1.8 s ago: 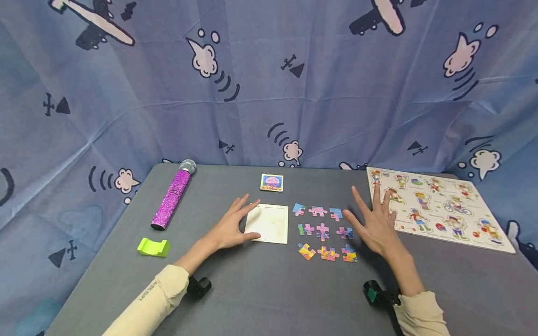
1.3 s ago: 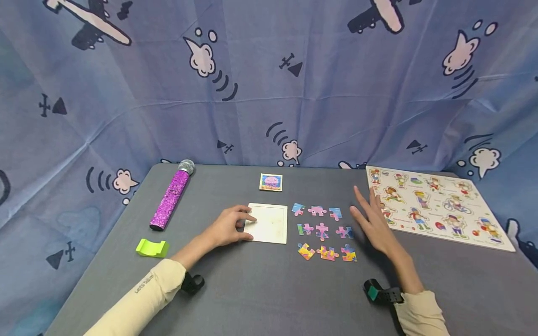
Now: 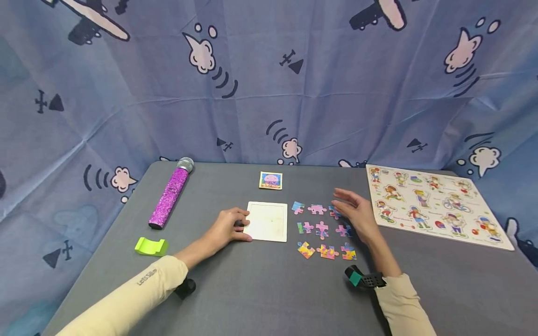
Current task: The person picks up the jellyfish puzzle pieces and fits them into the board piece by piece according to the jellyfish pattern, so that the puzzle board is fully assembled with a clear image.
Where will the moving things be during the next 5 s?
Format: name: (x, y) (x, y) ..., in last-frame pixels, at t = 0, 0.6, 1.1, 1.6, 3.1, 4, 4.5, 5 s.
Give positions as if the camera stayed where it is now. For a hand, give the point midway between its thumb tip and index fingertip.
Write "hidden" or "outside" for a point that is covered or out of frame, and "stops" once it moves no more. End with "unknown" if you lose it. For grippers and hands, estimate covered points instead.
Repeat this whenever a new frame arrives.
blue corner puzzle piece with pink tab: (298, 207) (298, 207) (298, 207) (297, 207) (296, 207) (287, 208) (282, 209) (276, 208)
right hand: (342, 196) (332, 200) (319, 204) (309, 207) (310, 204) (301, 205) (296, 205) (290, 205)

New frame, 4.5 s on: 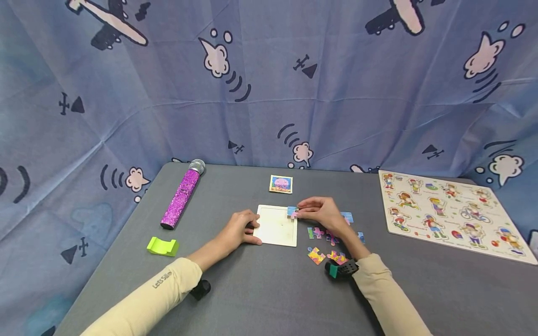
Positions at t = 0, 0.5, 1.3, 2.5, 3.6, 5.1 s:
blue corner puzzle piece with pink tab: (293, 213) (287, 212) (278, 212) (266, 212) stops
right hand: (307, 210) (300, 209) (292, 210) (279, 211) (298, 204) (333, 204)

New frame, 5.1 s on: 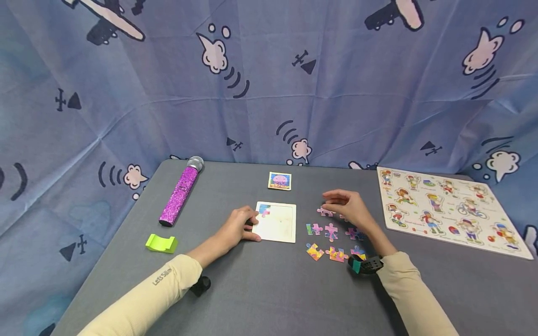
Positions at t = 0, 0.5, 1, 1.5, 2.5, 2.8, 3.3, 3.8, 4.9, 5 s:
pink edge puzzle piece: (326, 211) (326, 211) (325, 210) (330, 201) (325, 202) (318, 202) (308, 205) (292, 206) (276, 208) (275, 208)
right hand: (332, 201) (337, 208) (338, 211) (342, 202) (339, 202) (333, 204) (322, 205) (306, 207) (289, 208) (289, 209)

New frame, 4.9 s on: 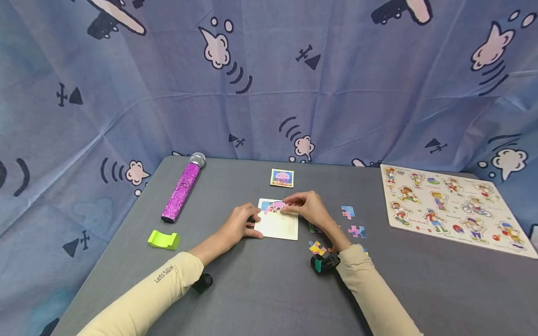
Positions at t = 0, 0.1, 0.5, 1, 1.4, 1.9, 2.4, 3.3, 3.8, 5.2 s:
right hand: (292, 206) (291, 206) (290, 207) (290, 207) (290, 206) (290, 206) (303, 200) (331, 200) (348, 200) (360, 209)

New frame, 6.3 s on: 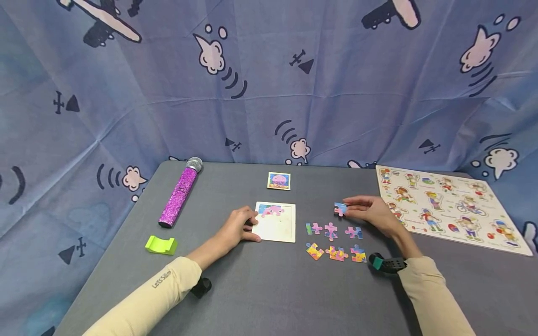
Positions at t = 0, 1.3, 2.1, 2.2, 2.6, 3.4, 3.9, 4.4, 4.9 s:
blue and pink corner puzzle piece: (340, 208) (310, 208) (288, 210) stops
right hand: (353, 207) (323, 207) (300, 209) (299, 209) (298, 210) (296, 211) (298, 209) (316, 215) (326, 227)

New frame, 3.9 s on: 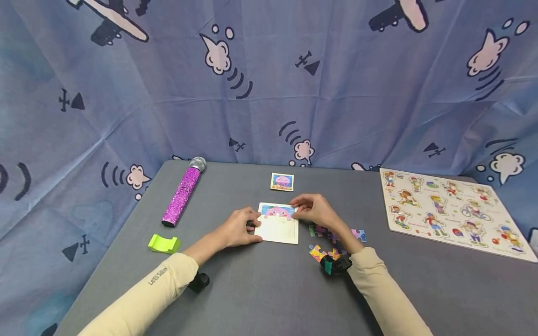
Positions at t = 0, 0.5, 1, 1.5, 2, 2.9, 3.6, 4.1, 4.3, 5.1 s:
green and pink puzzle piece: (317, 231) (317, 231) (317, 230) (316, 226) (316, 221) (310, 218) (286, 218) (272, 218) stops
right hand: (301, 210) (319, 216) (329, 229) (328, 226) (327, 222) (321, 218) (299, 219) (283, 219) stops

